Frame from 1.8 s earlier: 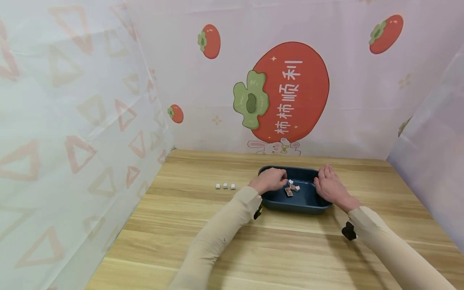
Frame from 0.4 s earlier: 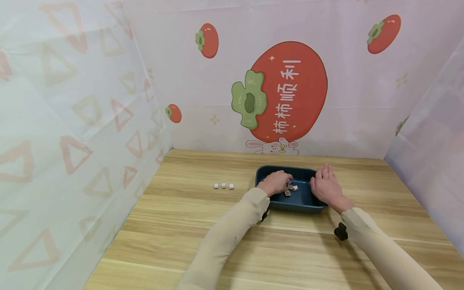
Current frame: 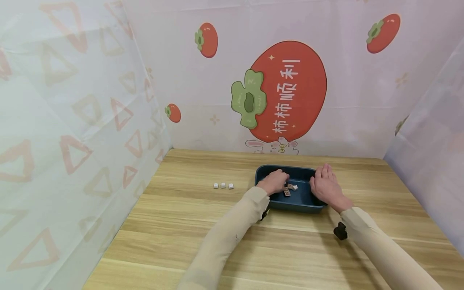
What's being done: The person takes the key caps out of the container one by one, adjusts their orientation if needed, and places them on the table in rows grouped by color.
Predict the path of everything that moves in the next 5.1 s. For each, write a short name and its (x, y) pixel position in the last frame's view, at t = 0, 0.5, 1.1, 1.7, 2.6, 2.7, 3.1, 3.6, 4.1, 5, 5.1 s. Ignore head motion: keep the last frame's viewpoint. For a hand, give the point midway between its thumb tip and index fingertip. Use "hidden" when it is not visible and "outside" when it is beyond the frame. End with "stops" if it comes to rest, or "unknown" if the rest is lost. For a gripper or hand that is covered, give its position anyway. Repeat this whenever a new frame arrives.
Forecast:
white keycap: (284, 182) (280, 183) (277, 175) hidden hidden hidden hidden hidden hidden (238, 186) (238, 186)
left hand: (288, 185) (283, 183) (279, 177) (267, 173) (251, 174) (249, 175) (245, 181) (241, 185) (239, 186) (251, 174) (252, 173)

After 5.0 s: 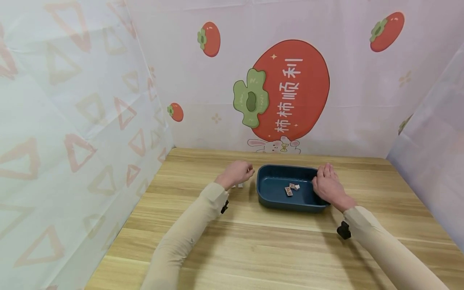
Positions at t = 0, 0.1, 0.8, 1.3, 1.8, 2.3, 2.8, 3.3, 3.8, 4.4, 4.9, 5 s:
pale pink keycap: (289, 193) (289, 193) (289, 193) (289, 193) (289, 193) (289, 193) hidden hidden hidden (286, 187) (283, 182) (283, 180)
left hand: (253, 173) (254, 172) (269, 174) (283, 179) (290, 185) (294, 191) (295, 194) (293, 197) (292, 194) (289, 189) (286, 183) (285, 182)

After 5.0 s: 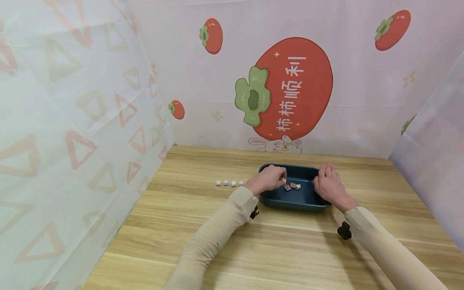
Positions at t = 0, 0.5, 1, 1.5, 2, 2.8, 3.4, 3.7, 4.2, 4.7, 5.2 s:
pale pink keycap: (284, 180) (277, 176) (270, 173) (261, 173) (252, 178) (239, 184) (229, 188) (222, 189) (218, 189) (218, 189) hidden
left hand: (286, 182) (280, 179) (272, 175) (263, 176) (253, 181) (240, 187) (230, 191) (223, 193) (220, 192) stops

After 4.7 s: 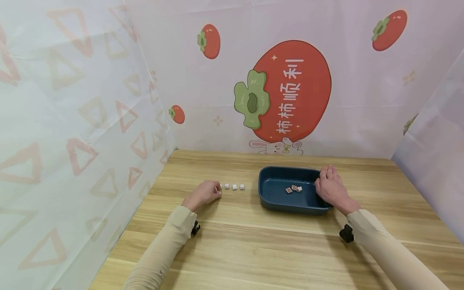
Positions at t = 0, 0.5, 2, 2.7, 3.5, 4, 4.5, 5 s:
left hand: (221, 195) (221, 193) (260, 183) (280, 183) (291, 188) (292, 188) (292, 190) (293, 192)

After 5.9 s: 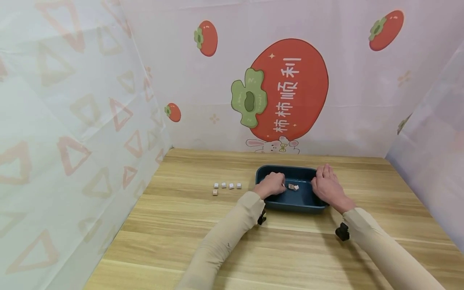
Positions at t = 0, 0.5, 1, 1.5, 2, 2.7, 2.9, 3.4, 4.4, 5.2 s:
pale pink keycap: (283, 185) (280, 182) (276, 178) (272, 176) (266, 174) (249, 175) (243, 177) (232, 184) (224, 191) (223, 192)
left hand: (285, 188) (283, 183) (278, 180) (274, 178) (267, 176) (249, 177) (243, 179) (232, 186) (224, 193) (225, 187)

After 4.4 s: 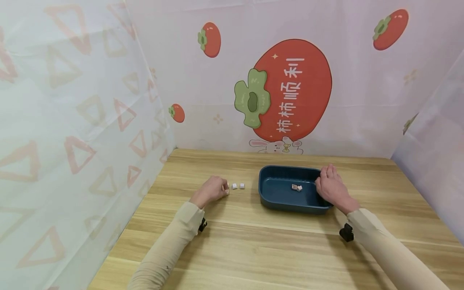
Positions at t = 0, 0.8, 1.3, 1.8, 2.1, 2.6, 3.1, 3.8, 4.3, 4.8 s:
left hand: (227, 193) (229, 187) (236, 178) (247, 175) (254, 174) (266, 174) (277, 175) (289, 181) (294, 183) (296, 185)

